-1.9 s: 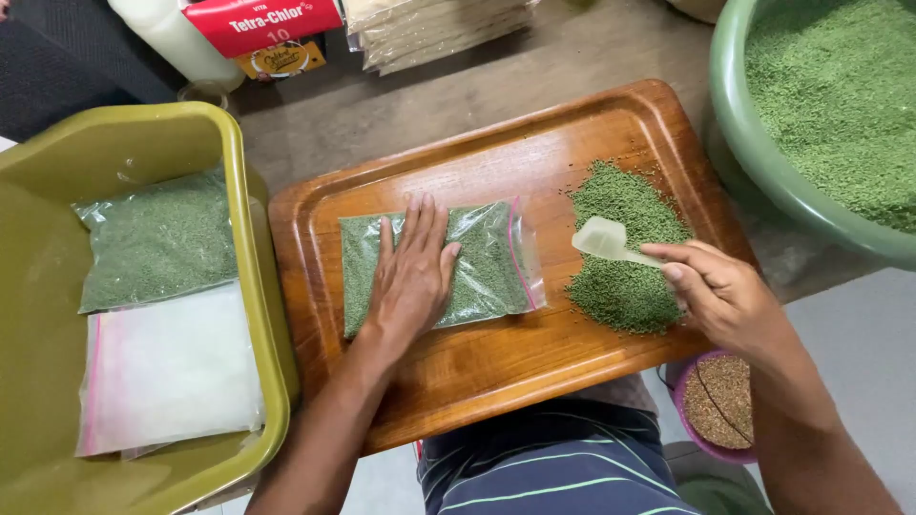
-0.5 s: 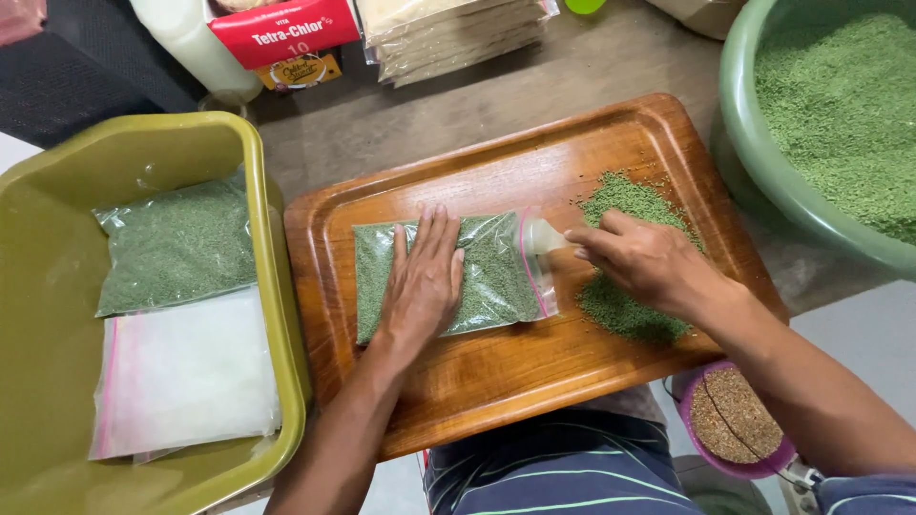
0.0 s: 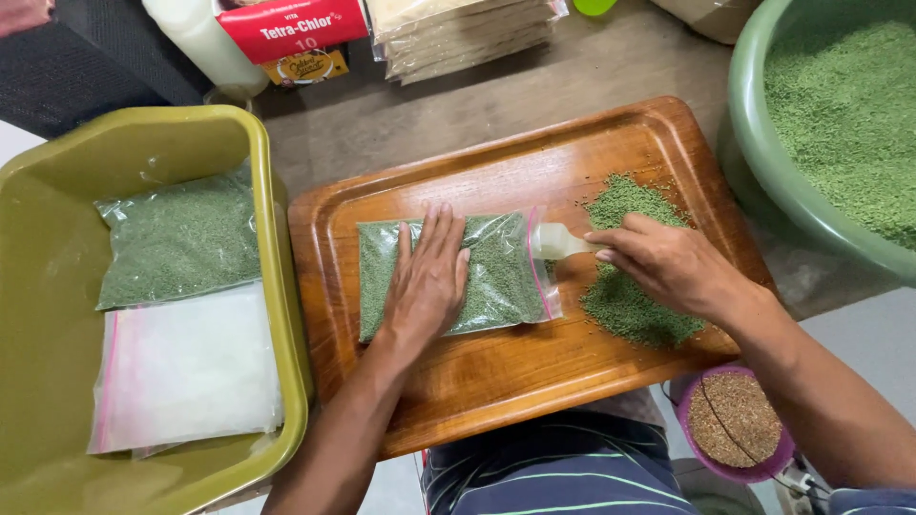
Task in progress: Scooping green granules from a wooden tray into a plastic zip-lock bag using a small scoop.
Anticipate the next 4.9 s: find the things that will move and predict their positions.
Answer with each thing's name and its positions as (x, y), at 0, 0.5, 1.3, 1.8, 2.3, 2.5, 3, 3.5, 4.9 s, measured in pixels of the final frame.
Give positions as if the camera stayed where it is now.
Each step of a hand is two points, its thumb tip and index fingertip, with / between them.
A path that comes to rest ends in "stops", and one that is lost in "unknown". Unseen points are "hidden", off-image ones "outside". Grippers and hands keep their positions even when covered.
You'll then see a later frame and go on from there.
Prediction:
small translucent plastic scoop: (564, 242) (562, 233) (559, 255) (572, 255) (557, 252) (571, 250) (562, 241) (567, 243) (616, 239)
right hand: (605, 255)/(594, 235) (604, 250)/(594, 225) (612, 260)/(588, 236) (626, 261)/(606, 240) (607, 253)/(595, 239) (625, 254)/(605, 231) (608, 247)/(590, 225) (618, 251)/(599, 225) (669, 251)/(653, 224)

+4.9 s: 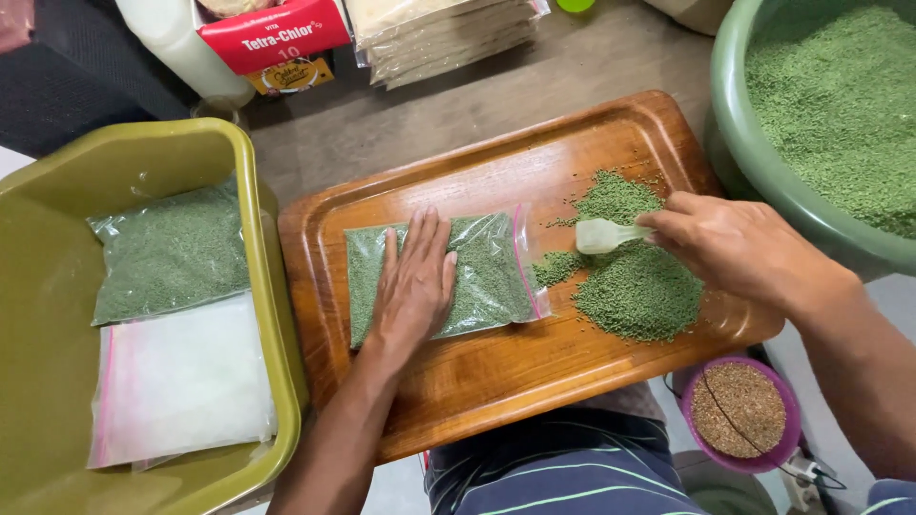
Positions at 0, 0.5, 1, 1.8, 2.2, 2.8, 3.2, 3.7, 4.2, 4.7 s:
small translucent plastic scoop: (605, 236) (566, 212) (564, 243) (565, 263) (581, 261) (604, 242) (574, 273) (593, 221) (573, 222) (562, 256)
right hand: (658, 246)/(641, 220) (607, 224)/(601, 202) (616, 252)/(607, 226) (619, 259)/(601, 236) (633, 257)/(615, 235) (659, 238)/(640, 215) (621, 259)/(606, 241) (640, 214)/(629, 194) (619, 220)/(609, 198) (610, 261)/(604, 240)

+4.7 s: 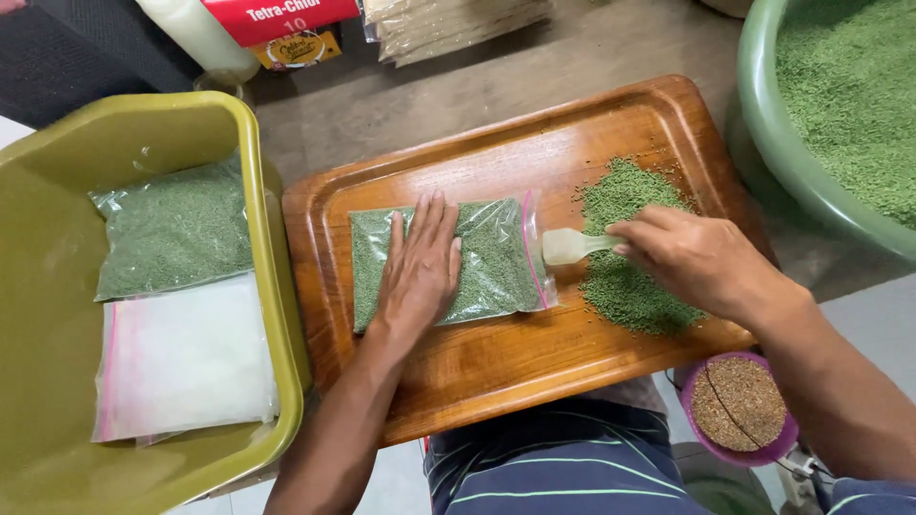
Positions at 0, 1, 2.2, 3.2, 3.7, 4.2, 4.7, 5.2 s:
small translucent plastic scoop: (572, 246) (626, 242) (574, 272) (564, 259) (556, 265) (570, 249) (560, 239) (568, 236)
left hand: (457, 244)/(455, 201) (480, 328)/(444, 262) (478, 280)/(465, 230) (479, 281)/(464, 230) (479, 280)/(465, 231) (483, 264)/(467, 213) (489, 240)/(476, 202) (482, 241)/(476, 197)
right hand: (622, 252)/(617, 230) (685, 260)/(675, 230) (628, 279)/(619, 252) (622, 253)/(603, 233) (615, 268)/(595, 245) (627, 261)/(613, 234) (617, 250)/(600, 235) (626, 251)/(605, 223)

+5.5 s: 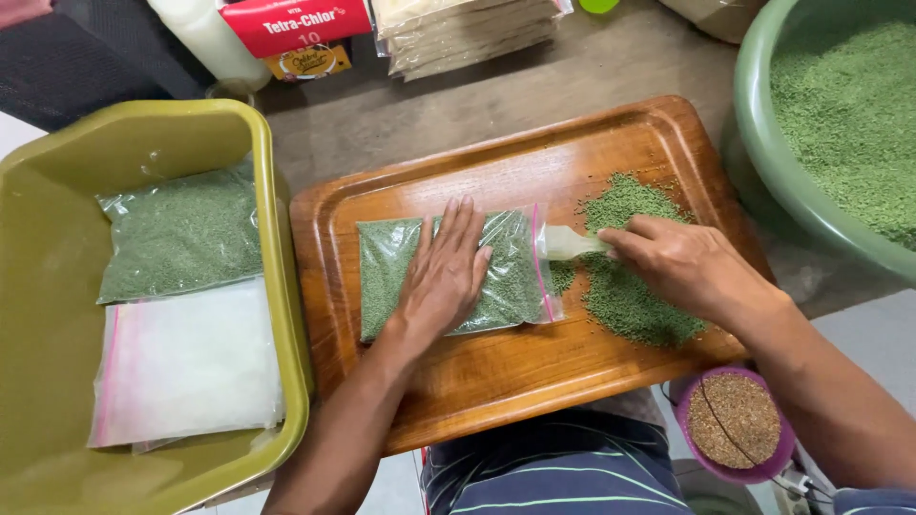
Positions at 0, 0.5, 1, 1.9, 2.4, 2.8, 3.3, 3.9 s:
small translucent plastic scoop: (571, 243) (574, 244) (568, 242) (585, 259) (576, 262) (582, 256) (571, 261) (580, 244)
right hand: (619, 257)/(604, 233) (626, 259)/(612, 228) (616, 257)/(599, 230) (643, 262)/(619, 238) (631, 264)/(611, 242) (637, 258)/(614, 237) (619, 264)/(601, 238) (630, 247)/(609, 221)

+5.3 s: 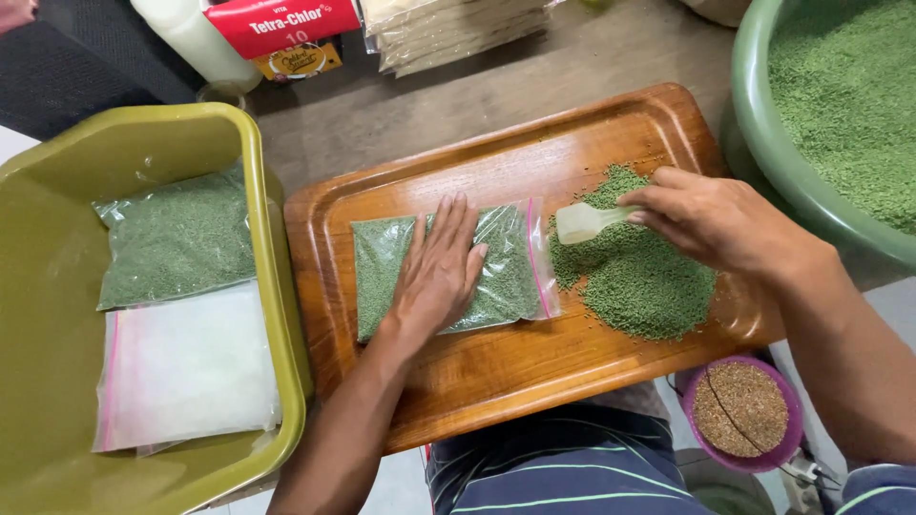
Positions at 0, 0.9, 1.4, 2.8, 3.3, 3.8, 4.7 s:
small translucent plastic scoop: (587, 222) (625, 199) (615, 199) (606, 242) (576, 244) (632, 195) (588, 234)
right hand: (641, 221)/(620, 200) (675, 189)/(678, 214) (661, 198)/(672, 209) (655, 231)/(650, 228) (627, 234)/(606, 214) (681, 207)/(674, 203) (632, 229)/(622, 215)

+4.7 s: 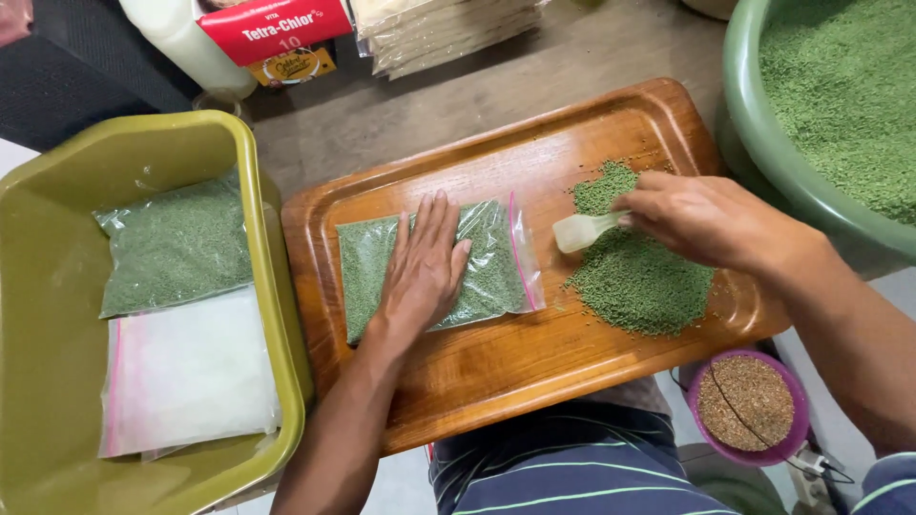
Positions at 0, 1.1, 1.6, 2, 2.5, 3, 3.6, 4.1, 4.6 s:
small translucent plastic scoop: (584, 230) (593, 284) (685, 270) (627, 298) (690, 267) (683, 276) (678, 281) (638, 264) (572, 240)
left hand: (466, 245)/(456, 201) (467, 243)/(456, 200) (467, 244)/(456, 199) (467, 243)/(456, 199) (471, 257)/(453, 210) (462, 293)/(421, 236) (491, 283)/(463, 223) (471, 261)/(464, 214) (460, 269)/(479, 225)
right hand: (627, 225)/(618, 211) (642, 288)/(623, 264) (748, 284)/(723, 260) (672, 312)/(659, 281) (729, 294)/(722, 271) (717, 301)/(714, 280) (712, 308)/(707, 288) (685, 295)/(673, 270) (616, 251)/(606, 233)

